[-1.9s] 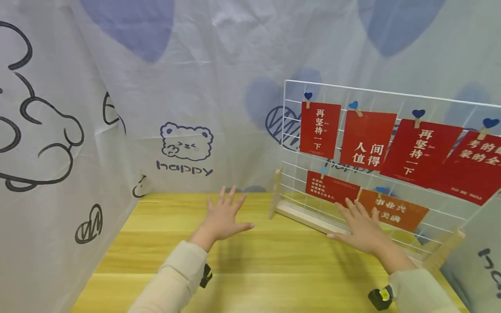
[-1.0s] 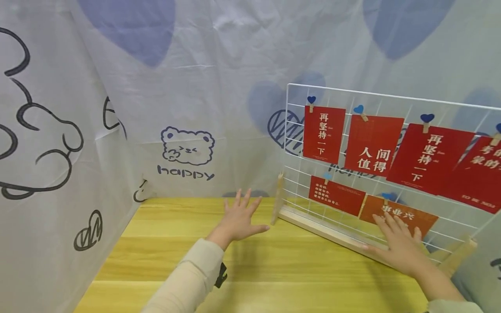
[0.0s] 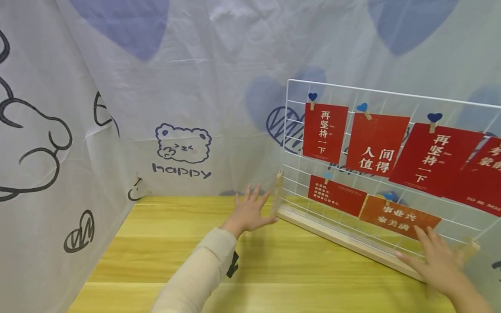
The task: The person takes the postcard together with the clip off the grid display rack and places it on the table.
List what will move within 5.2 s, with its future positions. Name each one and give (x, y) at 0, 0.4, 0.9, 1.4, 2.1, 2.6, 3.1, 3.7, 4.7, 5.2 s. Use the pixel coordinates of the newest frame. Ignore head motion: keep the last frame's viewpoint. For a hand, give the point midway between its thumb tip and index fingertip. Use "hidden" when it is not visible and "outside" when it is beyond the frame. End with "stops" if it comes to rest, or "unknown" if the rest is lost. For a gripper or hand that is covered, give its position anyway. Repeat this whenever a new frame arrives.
right hand: (397, 233) (415, 236) (432, 236) (439, 237) (444, 235) (449, 233) (451, 232) (451, 232) (448, 230) (447, 230)

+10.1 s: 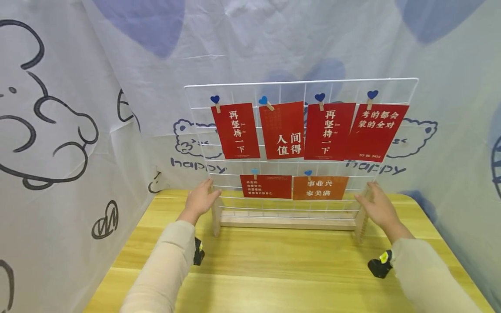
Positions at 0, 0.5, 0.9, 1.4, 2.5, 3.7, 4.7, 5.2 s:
left hand: (217, 182) (215, 182) (215, 174) (216, 163) (216, 127) (213, 100) (218, 99) (218, 101)
right hand: (356, 185) (356, 188) (350, 187) (322, 182) (290, 169) (263, 155) (257, 152) (255, 152)

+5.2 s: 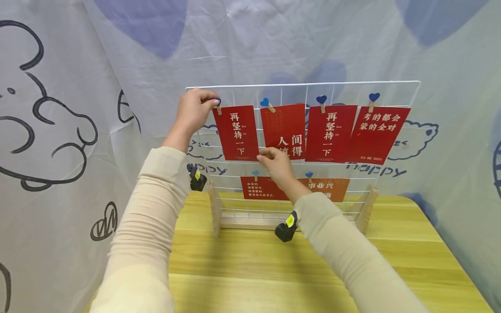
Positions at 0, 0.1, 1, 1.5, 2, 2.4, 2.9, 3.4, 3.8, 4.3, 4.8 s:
red postcard with vertical white text: (236, 133) (236, 133) (234, 143) (236, 150) (239, 154) (245, 162) (250, 169) (254, 177) (261, 185) (286, 191) (310, 204)
wooden clip with dark blue heart: (218, 105) (217, 106) (216, 106) (216, 104) (214, 107) (217, 125) (217, 143) (216, 159) (215, 173) (209, 185) (200, 197)
left hand: (219, 102) (219, 102) (215, 103) (214, 100) (212, 104) (214, 119) (214, 138) (214, 155) (215, 168) (209, 179) (200, 191)
right hand: (256, 154) (255, 154) (254, 163) (255, 169) (257, 173) (262, 181) (266, 187) (271, 195) (277, 204) (300, 211) (321, 224)

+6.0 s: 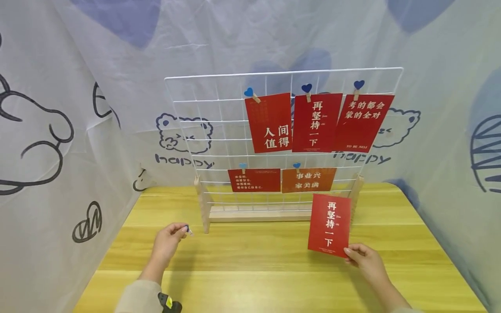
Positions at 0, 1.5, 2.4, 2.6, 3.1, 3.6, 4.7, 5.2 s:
red postcard with vertical white text: (330, 225) (349, 251) (348, 257) (348, 256) (349, 257) (348, 257) (343, 256) (343, 256)
wooden clip with dark blue heart: (187, 230) (196, 250) (198, 260) stops
left hand: (189, 222) (197, 241) (197, 251) (197, 252) (197, 252) (198, 252) (193, 251) (200, 234)
right hand: (337, 244) (355, 267) (356, 270) (356, 270) (359, 270) (360, 271) (359, 268) (345, 254)

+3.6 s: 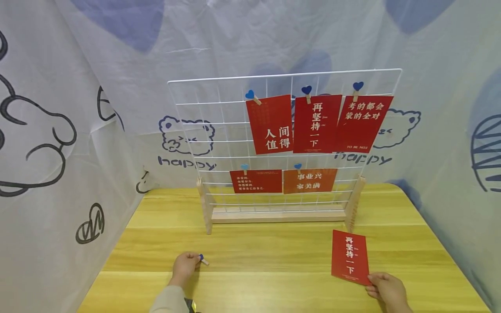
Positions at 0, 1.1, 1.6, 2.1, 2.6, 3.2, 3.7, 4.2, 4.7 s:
left hand: (200, 253) (196, 252) (202, 235) (212, 224) (218, 211) (221, 190) (228, 173) (236, 155) (234, 136)
right hand: (362, 272) (361, 269) (347, 255) (335, 237) (324, 223) (320, 205) (311, 191) (305, 182) (299, 166)

